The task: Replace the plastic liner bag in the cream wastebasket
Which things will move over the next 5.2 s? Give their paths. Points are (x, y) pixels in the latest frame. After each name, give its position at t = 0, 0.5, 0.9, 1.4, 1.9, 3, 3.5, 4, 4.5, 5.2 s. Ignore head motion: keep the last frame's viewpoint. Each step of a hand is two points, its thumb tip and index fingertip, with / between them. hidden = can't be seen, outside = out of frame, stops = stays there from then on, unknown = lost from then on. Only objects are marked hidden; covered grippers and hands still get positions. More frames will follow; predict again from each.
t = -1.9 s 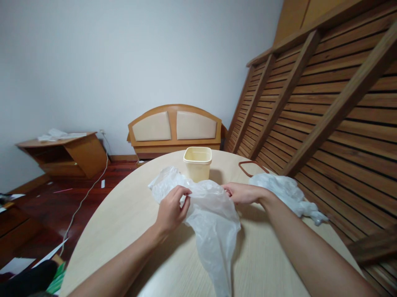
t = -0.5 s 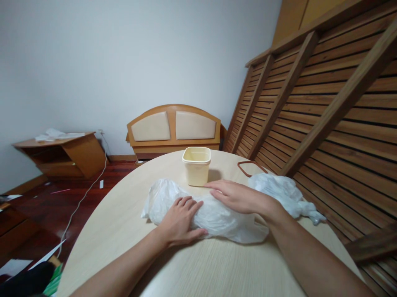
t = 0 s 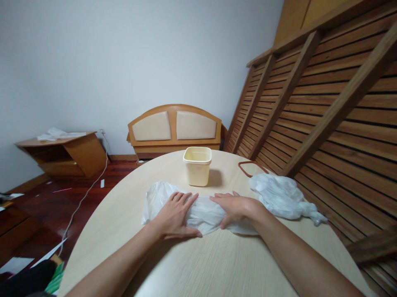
translucent white liner bag: (202, 212) (203, 201) (197, 183) (180, 160) (178, 163) (193, 165) (201, 173) (194, 173) (187, 173) (199, 171)
cream wastebasket: (197, 167) (197, 167) (197, 167) (197, 167) (194, 173) (209, 187) (206, 194) stops
left hand: (202, 240)/(198, 195) (185, 211)/(192, 193) (180, 197)/(182, 177) (168, 183)/(169, 171) (161, 179)/(165, 168) (187, 159)/(194, 156) (196, 169)/(201, 167) (198, 170)/(194, 150) (180, 146)/(179, 148) (198, 150)/(179, 126)
right hand: (223, 230)/(208, 200) (227, 202)/(222, 201) (223, 174)/(212, 171) (197, 146)/(189, 139) (196, 163)/(196, 151) (217, 163)/(215, 155) (212, 166)/(208, 160) (214, 174)/(213, 175) (216, 176)/(209, 166) (216, 157)/(210, 154)

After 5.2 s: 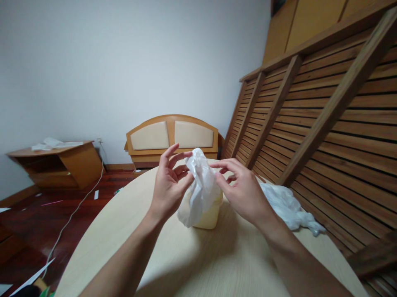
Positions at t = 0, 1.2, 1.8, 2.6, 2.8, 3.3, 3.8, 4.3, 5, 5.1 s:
translucent white liner bag: (200, 186) (219, 197) (210, 198) (214, 197) (211, 196) (210, 200) (209, 201) (205, 204) stops
left hand: (199, 167)/(180, 144) (199, 187)/(203, 185) (183, 166)/(183, 171) (186, 166)/(184, 171) (183, 166)/(181, 171) (182, 175)/(176, 179) (178, 178)/(175, 178) (176, 184)/(172, 186) (167, 194)/(169, 195) (168, 195)/(168, 194)
right hand: (215, 172)/(209, 168) (250, 169)/(247, 140) (245, 168)/(239, 166) (239, 164)/(236, 166) (238, 167)/(234, 166) (232, 176)/(230, 178) (235, 176)/(234, 175) (231, 184)/(230, 182) unknown

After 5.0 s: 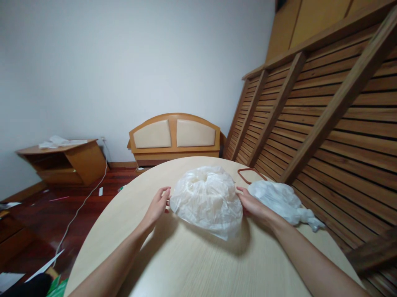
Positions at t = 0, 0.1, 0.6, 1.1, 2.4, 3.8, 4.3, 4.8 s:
cream wastebasket: (205, 204) (205, 204) (205, 204) (205, 204) (207, 208) (204, 211) stops
left hand: (172, 188)/(172, 190) (172, 189)/(172, 189) (175, 195)/(170, 194) (172, 198)/(170, 194) (195, 220)/(195, 226) (190, 215)/(195, 214) (175, 199)/(177, 188) (174, 198)/(177, 195)

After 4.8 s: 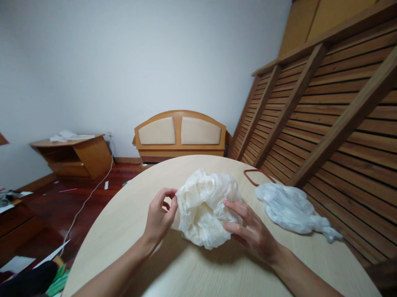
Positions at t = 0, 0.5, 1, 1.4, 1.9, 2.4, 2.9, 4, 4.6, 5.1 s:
translucent white liner bag: (207, 208) (208, 211) (206, 214) (214, 220) (216, 220) (217, 223) (215, 221) (213, 218) stops
cream wastebasket: (205, 214) (206, 216) (206, 217) (212, 223) (213, 222) (214, 223) (213, 223) (213, 222) (211, 218) (210, 219)
left hand: (175, 197)/(179, 195) (181, 201)/(180, 193) (185, 204)/(182, 207) (192, 216)/(192, 219) (195, 220)/(195, 223) (198, 227)/(198, 228) (198, 227)/(198, 229) (197, 225)/(201, 215) (194, 221)/(198, 216) (191, 218)/(193, 219)
right hand: (233, 224)/(225, 228) (231, 226)/(224, 230) (238, 228)/(229, 220) (244, 206)/(234, 204) (249, 205)/(234, 195) (240, 206)/(232, 205) (237, 234)/(228, 218) (227, 229)/(219, 204) (237, 212)/(226, 204) (239, 216)/(232, 202)

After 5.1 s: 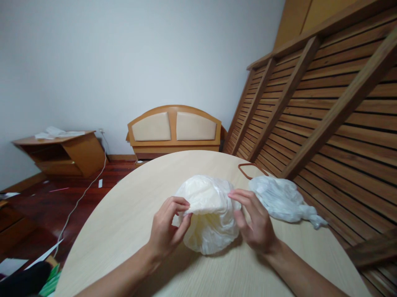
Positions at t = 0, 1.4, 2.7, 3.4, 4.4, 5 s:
left hand: (187, 213)/(189, 213) (186, 205)/(187, 205) (195, 215)/(205, 204) (197, 219)/(199, 205) (195, 219)/(200, 207) (198, 218)/(203, 204)
right hand: (234, 208)/(227, 196) (228, 208)/(227, 208) (229, 210)/(224, 205) (233, 210)/(223, 196) (235, 212)/(219, 197) (235, 207)/(219, 201)

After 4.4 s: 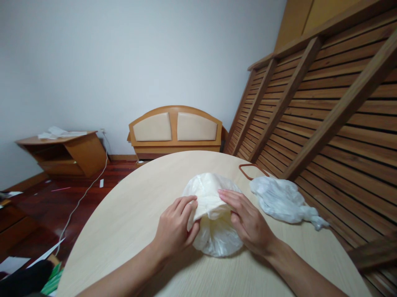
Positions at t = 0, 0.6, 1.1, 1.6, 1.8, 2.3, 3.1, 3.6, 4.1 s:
translucent white liner bag: (213, 213) (214, 214) (214, 214) (220, 213) (220, 213) (212, 203) (209, 197) (208, 198) (211, 196)
cream wastebasket: (212, 214) (212, 214) (213, 214) (218, 212) (219, 212) (212, 204) (209, 200) (207, 202) (211, 198)
left hand: (195, 218)/(200, 207) (198, 217)/(203, 203) (198, 216)/(204, 200) (205, 236)/(211, 228) (203, 231)/(208, 231) (197, 224)/(199, 222) (194, 218)/(195, 214) (192, 212)/(194, 198) (189, 210)/(185, 184)
right hand: (234, 211)/(218, 197) (234, 207)/(219, 200) (235, 206)/(221, 200) (242, 197)/(232, 189) (239, 194)/(234, 186) (218, 237)/(210, 215) (230, 219)/(219, 215) (229, 215)/(223, 212) (233, 204)/(229, 199)

